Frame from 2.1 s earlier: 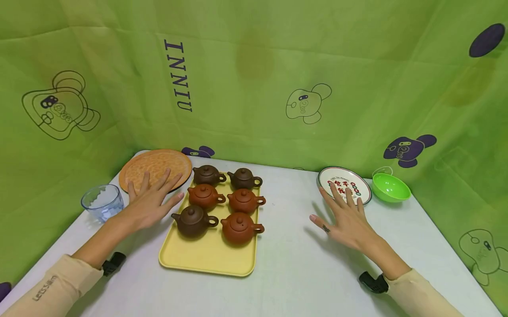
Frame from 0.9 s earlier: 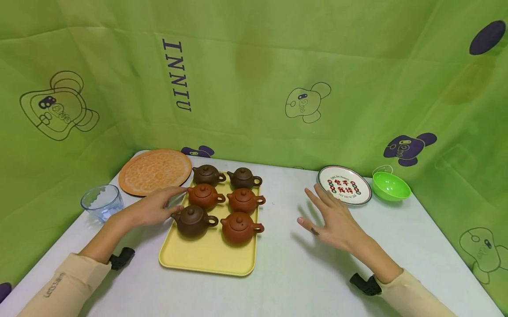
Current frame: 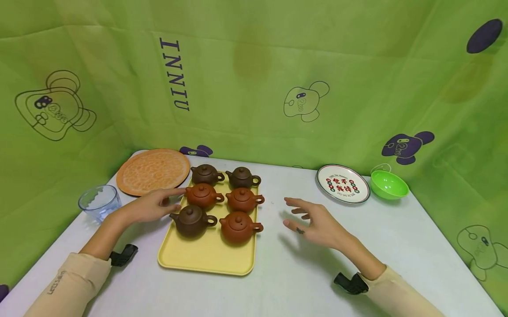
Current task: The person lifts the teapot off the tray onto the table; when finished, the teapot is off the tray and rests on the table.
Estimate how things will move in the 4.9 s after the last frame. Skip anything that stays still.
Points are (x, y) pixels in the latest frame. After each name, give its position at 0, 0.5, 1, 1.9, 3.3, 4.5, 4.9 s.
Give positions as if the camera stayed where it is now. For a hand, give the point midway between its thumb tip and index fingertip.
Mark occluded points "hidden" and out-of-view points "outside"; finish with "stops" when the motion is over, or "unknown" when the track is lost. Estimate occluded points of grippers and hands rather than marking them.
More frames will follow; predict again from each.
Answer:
red-brown clay teapot: (237, 227) (237, 227) (237, 227) (237, 227) (238, 227) (277, 202) (283, 192)
right hand: (284, 212) (272, 221) (261, 229) (255, 231) (256, 232) (297, 202) (304, 194)

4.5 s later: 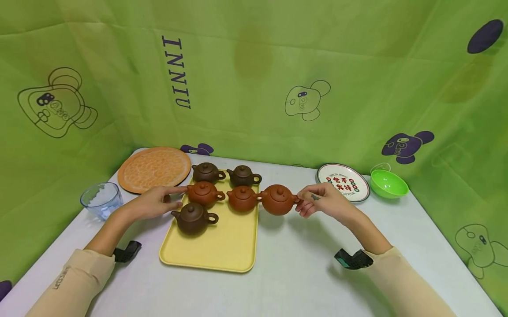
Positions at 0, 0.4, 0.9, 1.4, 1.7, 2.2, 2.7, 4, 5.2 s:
red-brown clay teapot: (278, 200) (284, 191) (281, 188) stops
right hand: (298, 201) (305, 192) (300, 191) (299, 189) (298, 189) (301, 187) (296, 196) (216, 226) (208, 220)

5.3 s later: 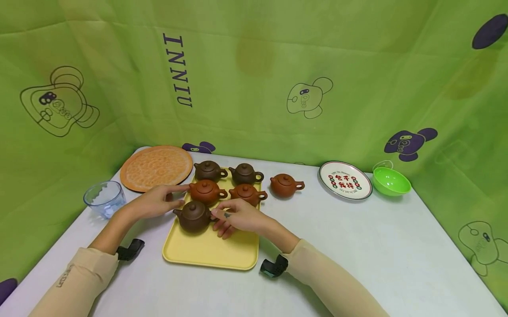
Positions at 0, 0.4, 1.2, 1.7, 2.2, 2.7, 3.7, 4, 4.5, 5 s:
dark brown clay teapot: (195, 217) (197, 216) (239, 210) (288, 201) (315, 196) (321, 194) stops
right hand: (210, 219) (212, 221) (261, 214) (308, 206) (333, 201) (339, 200) (341, 195) (348, 193) (336, 191) (305, 197)

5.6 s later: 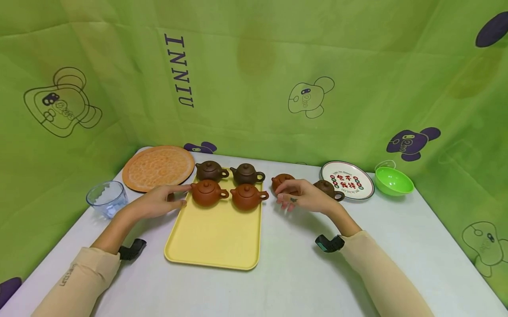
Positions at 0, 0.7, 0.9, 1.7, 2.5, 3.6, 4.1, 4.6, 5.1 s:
red-brown clay teapot: (246, 197) (246, 197) (246, 197) (246, 198) (246, 198) (274, 203) (281, 207) stops
right hand: (277, 198) (264, 198) (263, 199) (260, 199) (262, 197) (290, 203) (299, 207) stops

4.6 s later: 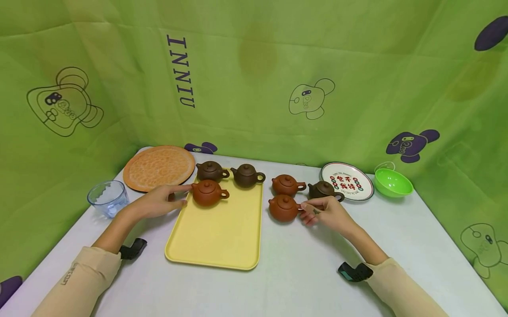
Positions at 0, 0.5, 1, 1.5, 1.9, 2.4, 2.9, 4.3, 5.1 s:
right hand: (301, 209) (301, 209) (305, 208) (298, 196) (273, 192) (242, 197) (226, 194) (219, 195) (225, 191)

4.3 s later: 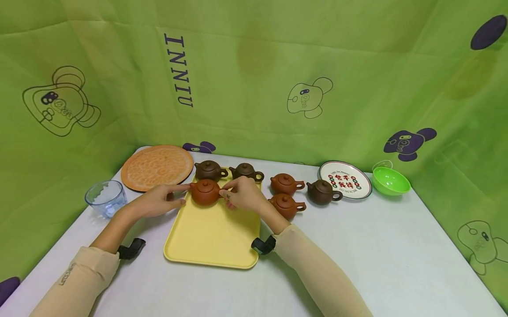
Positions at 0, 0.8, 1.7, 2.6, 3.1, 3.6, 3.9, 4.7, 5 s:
red-brown clay teapot: (206, 192) (210, 191) (249, 183) (311, 194) (326, 205) (322, 212) stops
right hand: (218, 194) (224, 190) (267, 184) (331, 197) (346, 208) (342, 214) stops

